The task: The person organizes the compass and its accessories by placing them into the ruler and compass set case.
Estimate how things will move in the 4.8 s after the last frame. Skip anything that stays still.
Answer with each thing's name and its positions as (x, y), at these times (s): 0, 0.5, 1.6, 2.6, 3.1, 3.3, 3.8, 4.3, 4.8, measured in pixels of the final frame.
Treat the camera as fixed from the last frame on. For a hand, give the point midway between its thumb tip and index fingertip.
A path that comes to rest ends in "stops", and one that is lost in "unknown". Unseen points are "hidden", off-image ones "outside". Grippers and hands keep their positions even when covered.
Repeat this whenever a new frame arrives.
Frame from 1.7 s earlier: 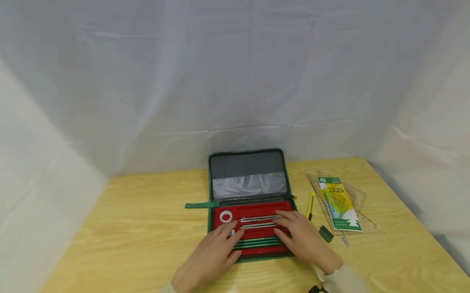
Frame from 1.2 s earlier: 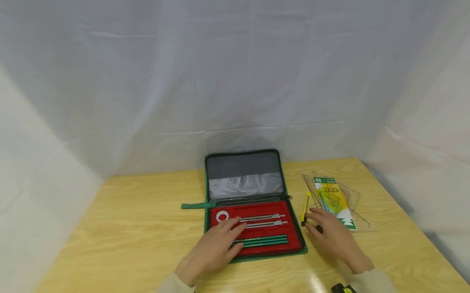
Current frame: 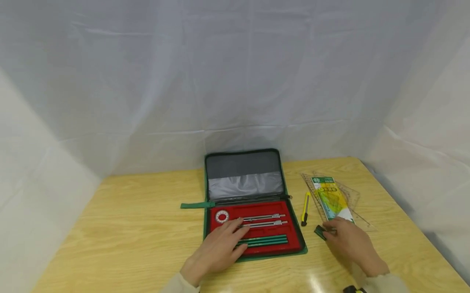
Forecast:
small dark green lead case: (323, 230) (324, 231) (321, 232) (307, 221) (271, 226) (260, 229) (247, 233) stops
left hand: (243, 233) (240, 233) (236, 232) (230, 232) (225, 233) (222, 234) (220, 236) (226, 239) (241, 248)
right hand: (313, 229) (316, 231) (313, 234) (300, 222) (264, 226) (254, 229) (242, 231) (243, 232) (245, 242)

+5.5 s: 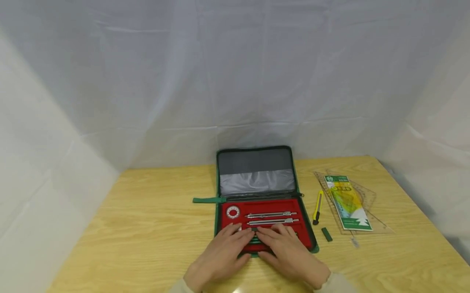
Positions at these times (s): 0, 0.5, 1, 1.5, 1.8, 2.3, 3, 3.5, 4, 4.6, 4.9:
small green lead case: (327, 234) (327, 234) (327, 234) (327, 234) (327, 234) (326, 233) (321, 227) (295, 223) (271, 230) (268, 229) (267, 229)
left hand: (246, 241) (246, 239) (250, 235) (255, 232) (259, 230) (262, 230) (255, 230) (247, 230) (241, 231) (244, 232) (252, 236)
right hand: (250, 240) (247, 239) (260, 232) (287, 225) (302, 224) (317, 229) (316, 229) (289, 224) (266, 229) (264, 228) (267, 232)

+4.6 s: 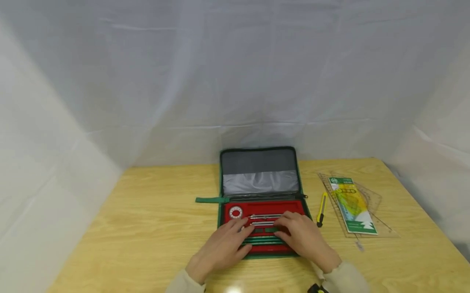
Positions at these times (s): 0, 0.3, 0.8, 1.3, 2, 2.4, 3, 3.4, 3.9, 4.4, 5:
left hand: (247, 233) (255, 237) (262, 243) (263, 242) (263, 242) (263, 239) (263, 234) (264, 230) (270, 228) (272, 228) (263, 225)
right hand: (267, 229) (269, 233) (266, 239) (267, 238) (266, 239) (268, 237) (286, 224) (302, 211) (310, 208) (313, 214) (313, 214)

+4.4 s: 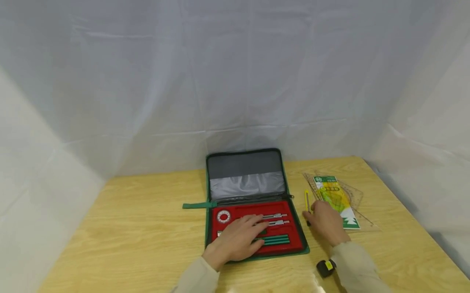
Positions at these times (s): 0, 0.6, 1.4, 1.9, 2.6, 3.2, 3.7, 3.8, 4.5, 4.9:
yellow utility knife: (308, 208) (301, 203) (269, 195) (260, 207) stops
left hand: (260, 230) (251, 227) (237, 224) (230, 224) (230, 224) (243, 221) stops
right hand: (299, 213) (300, 213) (271, 201) (263, 207) (263, 207) (266, 216) (265, 215) (264, 214) (264, 215) (277, 209)

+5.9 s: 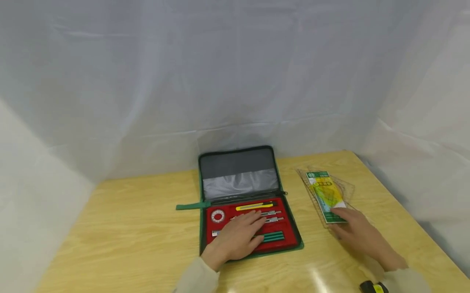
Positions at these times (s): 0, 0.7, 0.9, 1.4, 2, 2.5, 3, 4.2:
small clear pencil sharpener: hidden (336, 234) (335, 233) (317, 224) (283, 222) (278, 225) stops
left hand: (258, 226) (264, 228) (262, 228) (256, 227) (245, 225) (242, 225) (259, 230) (271, 231)
right hand: (320, 216) (326, 231) (325, 232) (308, 225) (277, 222) (272, 225) (274, 229) (276, 230)

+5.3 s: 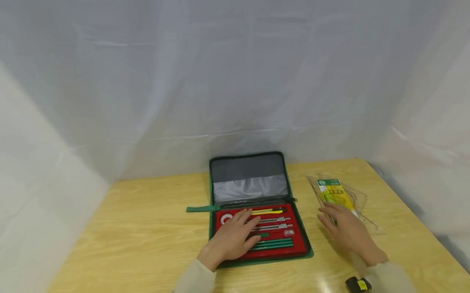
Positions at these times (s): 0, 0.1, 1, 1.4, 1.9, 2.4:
left hand: (254, 225) (253, 224) (279, 223) (286, 223) (284, 224) (271, 221)
right hand: (309, 211) (312, 209) (334, 200) (338, 202) (338, 201) (337, 194)

